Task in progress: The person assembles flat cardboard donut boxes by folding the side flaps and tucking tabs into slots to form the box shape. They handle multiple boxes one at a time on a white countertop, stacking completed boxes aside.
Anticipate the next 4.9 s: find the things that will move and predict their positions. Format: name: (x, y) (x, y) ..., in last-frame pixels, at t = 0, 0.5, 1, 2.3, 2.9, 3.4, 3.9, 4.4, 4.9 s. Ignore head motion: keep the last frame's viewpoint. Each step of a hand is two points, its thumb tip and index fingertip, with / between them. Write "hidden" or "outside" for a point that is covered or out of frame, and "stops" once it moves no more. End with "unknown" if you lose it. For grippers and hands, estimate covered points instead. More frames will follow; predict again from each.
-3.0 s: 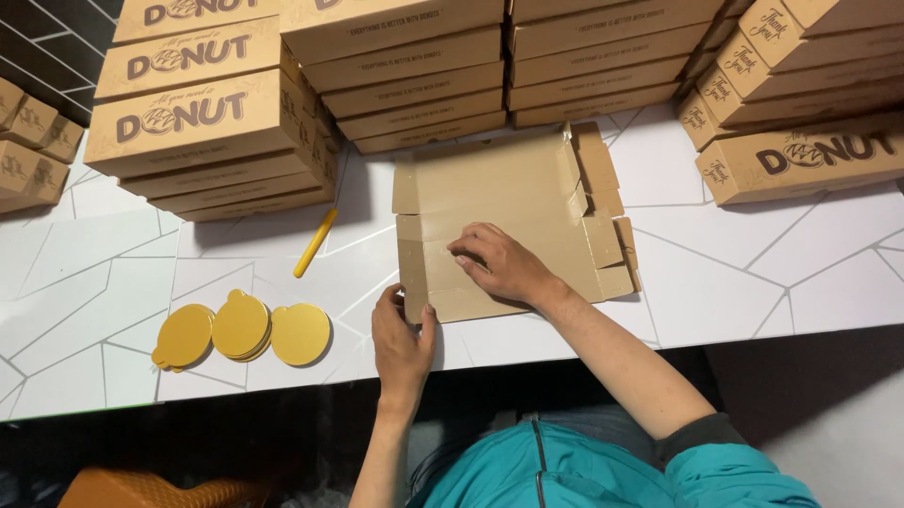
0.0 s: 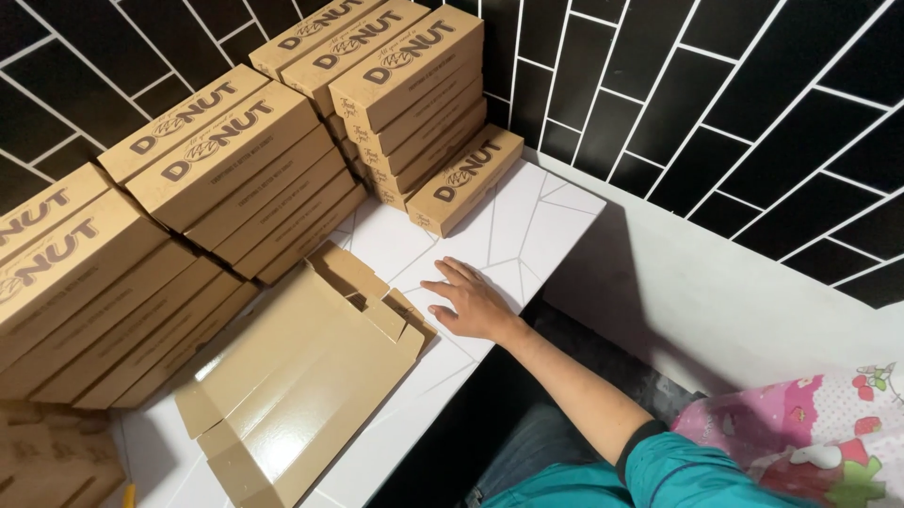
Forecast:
flat cardboard donut box blank: (299, 384) (299, 384) (299, 384) (299, 384) (299, 384) (300, 375) (297, 376) (313, 371) (321, 366)
right hand: (432, 310)/(424, 286) (425, 322)/(424, 285) (425, 322)/(420, 284) (411, 338)/(409, 298) (416, 336)/(412, 297) (417, 344)/(405, 341) (386, 302)/(373, 297) (306, 273)/(308, 262) (299, 260)/(306, 254)

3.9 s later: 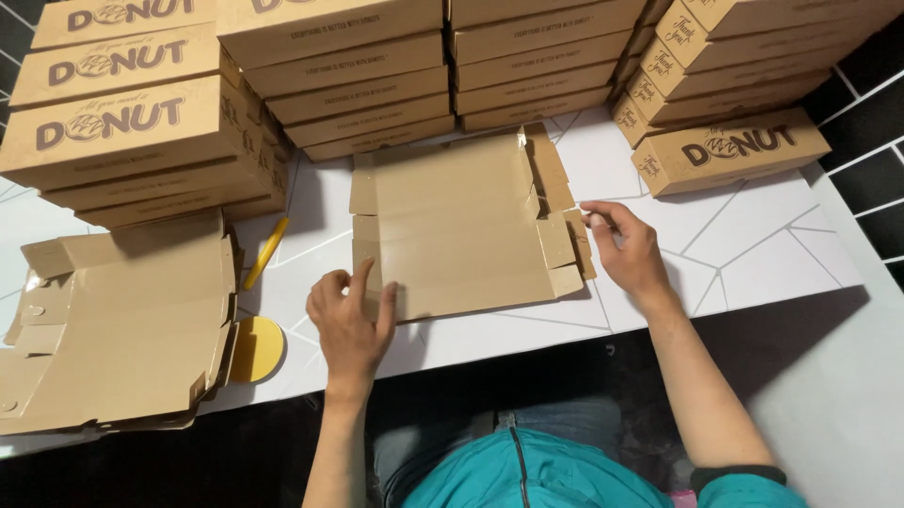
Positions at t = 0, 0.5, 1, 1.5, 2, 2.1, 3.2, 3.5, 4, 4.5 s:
left hand: (392, 286)/(372, 264) (533, 203)/(532, 160) (531, 197)/(542, 164) (521, 168)/(516, 158) (522, 151)/(522, 145) (522, 151)/(521, 144) (520, 150)/(519, 150) (521, 149)/(518, 146) stops
right hand: (592, 219)/(581, 206) (521, 139)/(524, 129) (516, 121)/(522, 119) (518, 146)/(527, 141) (521, 139)/(525, 145) (523, 139)/(526, 148) (530, 145)/(533, 151) (531, 138)/(529, 144) (532, 138)/(526, 144) (518, 138)/(520, 139)

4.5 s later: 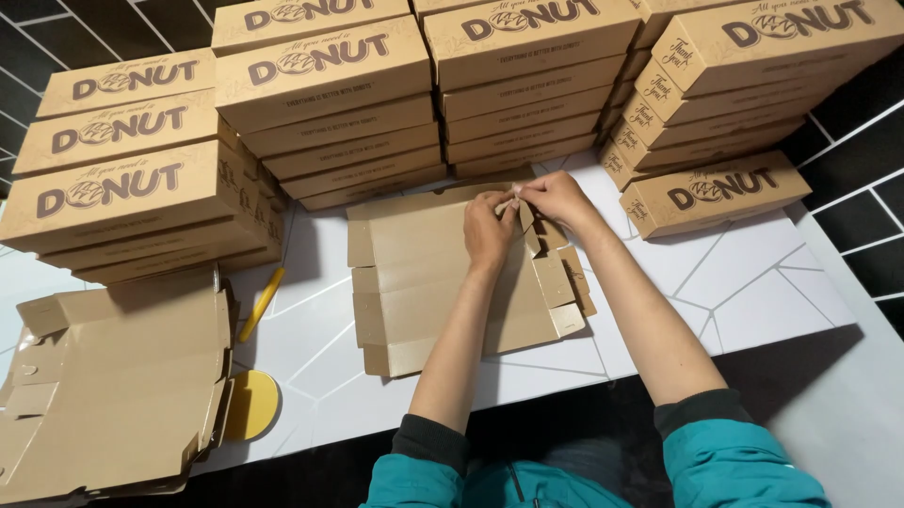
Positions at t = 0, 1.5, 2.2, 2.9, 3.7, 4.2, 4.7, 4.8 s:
left hand: (513, 205)/(512, 196) (368, 221)/(333, 207) (352, 235)/(353, 208) (363, 226)/(363, 227) (367, 229)/(365, 226) (336, 235)/(334, 224) (357, 222)/(362, 225) (353, 225)/(363, 229)
right hand: (509, 192)/(512, 191) (448, 234)/(447, 210) (390, 258)/(383, 232) (391, 257)/(387, 231) (368, 229)/(376, 230) stops

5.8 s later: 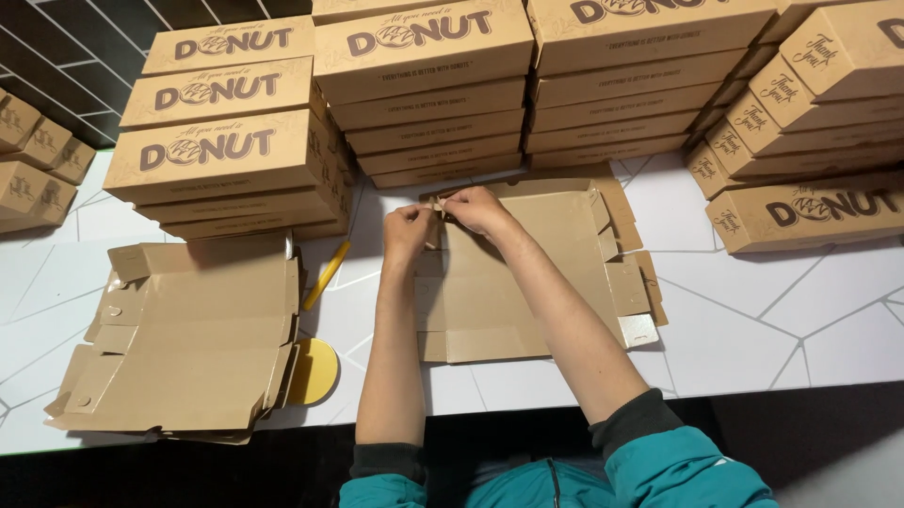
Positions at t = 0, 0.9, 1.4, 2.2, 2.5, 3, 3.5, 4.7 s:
left hand: (432, 212)/(436, 208) (439, 207)/(435, 208) (441, 206)/(437, 209) (440, 219)/(441, 213) (435, 208)/(432, 207) (436, 220)/(435, 214) (434, 212)/(429, 207) (595, 320)/(618, 286)
right hand: (442, 206)/(444, 206) (448, 219)/(444, 213) (447, 222)/(446, 210) (447, 218)/(443, 214) (446, 219)/(444, 216) (444, 225)/(445, 215) (444, 228)/(448, 219) (617, 237)/(612, 226)

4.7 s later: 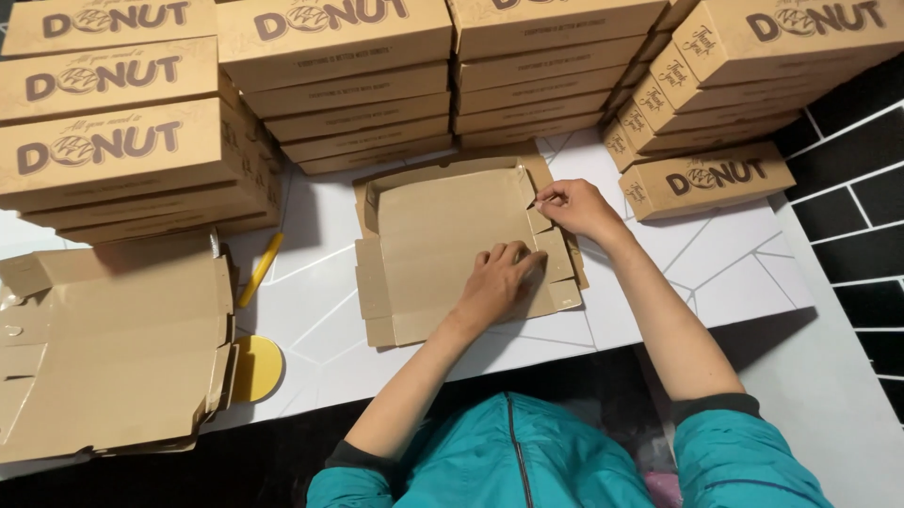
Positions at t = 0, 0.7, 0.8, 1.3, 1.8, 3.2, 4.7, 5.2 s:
flat cardboard donut box blank: (459, 251) (461, 269) stops
left hand: (526, 288)/(544, 255) (539, 248)/(528, 257) (542, 250)/(527, 255) (543, 244)/(533, 243) (541, 241)/(526, 247) (543, 244)/(524, 251) (550, 241)/(534, 242) (549, 252)/(533, 232)
right hand: (541, 210)/(537, 199) (549, 253)/(552, 244) (547, 251)/(548, 243) (552, 248)/(550, 249) (549, 257)/(546, 250) (536, 261)/(556, 263) (552, 242)/(547, 238) (552, 244)/(550, 242)

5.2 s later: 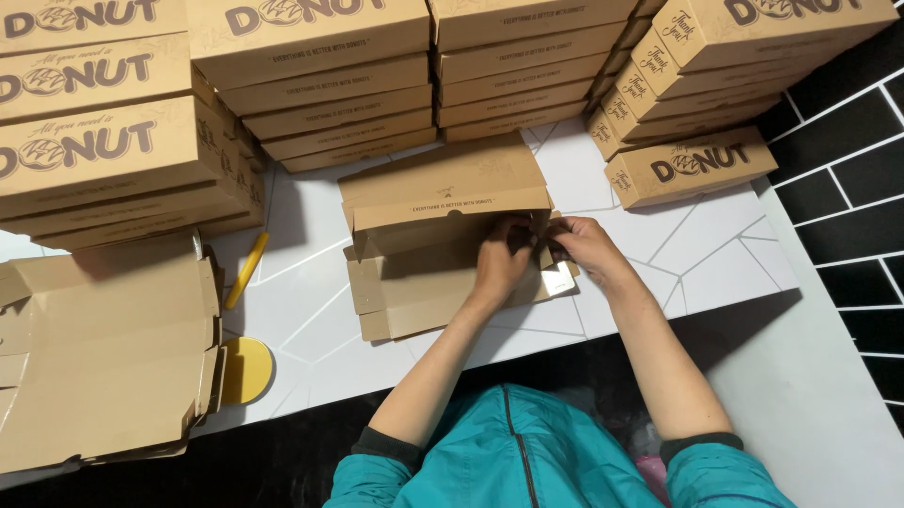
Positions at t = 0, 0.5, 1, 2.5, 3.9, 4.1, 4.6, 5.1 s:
left hand: (537, 243)/(521, 224) (534, 242)/(525, 228) (539, 242)/(524, 235) (553, 266)/(525, 244) (559, 294)/(534, 267) (551, 292)/(535, 272) (545, 256)/(538, 257) (543, 259)/(535, 248)
right hand: (541, 236)/(539, 233) (543, 237)/(540, 228) (540, 234)/(536, 230) (544, 237)/(541, 227) (551, 247)/(556, 247) (545, 248)/(548, 247) (547, 252)/(546, 247) (549, 258)/(543, 251)

